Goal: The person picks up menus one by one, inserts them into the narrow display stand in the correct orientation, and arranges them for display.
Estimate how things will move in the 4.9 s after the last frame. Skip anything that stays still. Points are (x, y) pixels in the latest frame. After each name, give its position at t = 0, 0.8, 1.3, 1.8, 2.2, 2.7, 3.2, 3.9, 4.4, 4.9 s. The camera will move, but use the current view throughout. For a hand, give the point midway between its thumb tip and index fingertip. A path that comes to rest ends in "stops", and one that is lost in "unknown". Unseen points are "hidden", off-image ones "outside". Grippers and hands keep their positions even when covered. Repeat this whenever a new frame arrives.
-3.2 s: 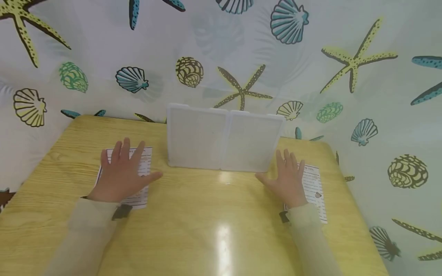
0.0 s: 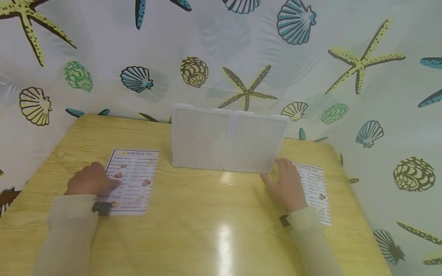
white dim sum menu sheet: (130, 181) (129, 181) (130, 181) (130, 181) (130, 181) (130, 180) (130, 174) (132, 166) (133, 161) (136, 162)
left hand: (112, 179) (112, 180) (111, 179) (111, 178) (109, 174) (111, 175) (107, 169) (111, 160) (112, 154) (115, 154)
right hand: (252, 163) (248, 169) stops

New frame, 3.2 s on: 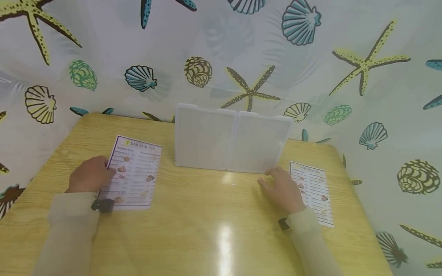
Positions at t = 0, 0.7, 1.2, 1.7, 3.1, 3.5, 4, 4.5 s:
white dim sum menu sheet: (133, 173) (136, 165) (137, 160) (140, 161) (137, 153) (137, 147) (152, 151) (170, 159)
left hand: (110, 168) (114, 158) (115, 153) (119, 153) (115, 146) (116, 141) (132, 141) (149, 147)
right hand: (247, 173) (237, 174) (227, 172) (213, 170) (211, 167) stops

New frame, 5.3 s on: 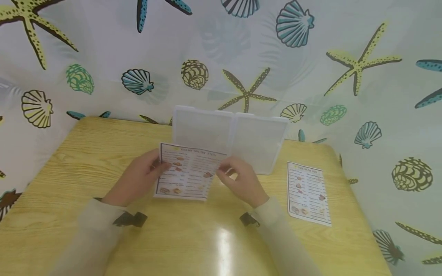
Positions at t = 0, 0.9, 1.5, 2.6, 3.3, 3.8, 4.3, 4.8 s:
white dim sum menu sheet: (189, 172) (196, 164) (196, 166) (202, 163) stops
right hand: (206, 167) (210, 165) (210, 164) (213, 162) stops

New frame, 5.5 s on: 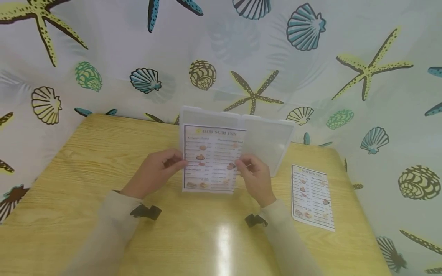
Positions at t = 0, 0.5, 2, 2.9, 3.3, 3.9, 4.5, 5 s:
white dim sum menu sheet: (212, 159) (216, 156) (226, 132) (232, 114) (236, 109) (244, 94) (251, 78) (244, 77)
left hand: (179, 160) (178, 155) (175, 120) (176, 108) stops
right hand: (223, 160) (226, 157) (236, 138) (243, 120) (246, 117) (253, 105) (258, 92) (252, 87)

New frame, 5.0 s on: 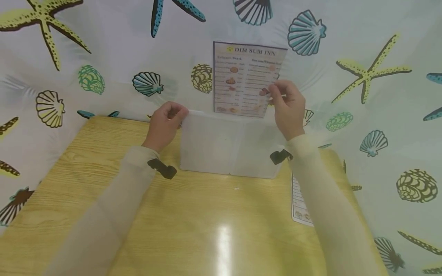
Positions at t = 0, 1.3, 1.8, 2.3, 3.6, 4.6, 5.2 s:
white dim sum menu sheet: (246, 81) (233, 84) (227, 85) (222, 85) (211, 86) (210, 85) (212, 89)
right hand: (254, 91) (242, 89) (238, 90) (234, 88) (226, 91) (227, 100) (226, 105)

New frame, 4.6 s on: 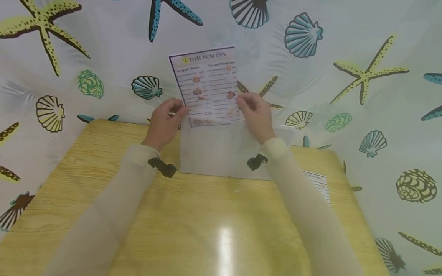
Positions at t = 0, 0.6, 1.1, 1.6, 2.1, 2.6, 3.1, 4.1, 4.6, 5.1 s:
white dim sum menu sheet: (208, 88) (210, 92) (210, 94) (213, 100) (216, 105) (215, 112) (213, 116) (214, 122) (213, 124) (213, 126)
right hand: (226, 103) (224, 107) (224, 104) (222, 109) (226, 109) stops

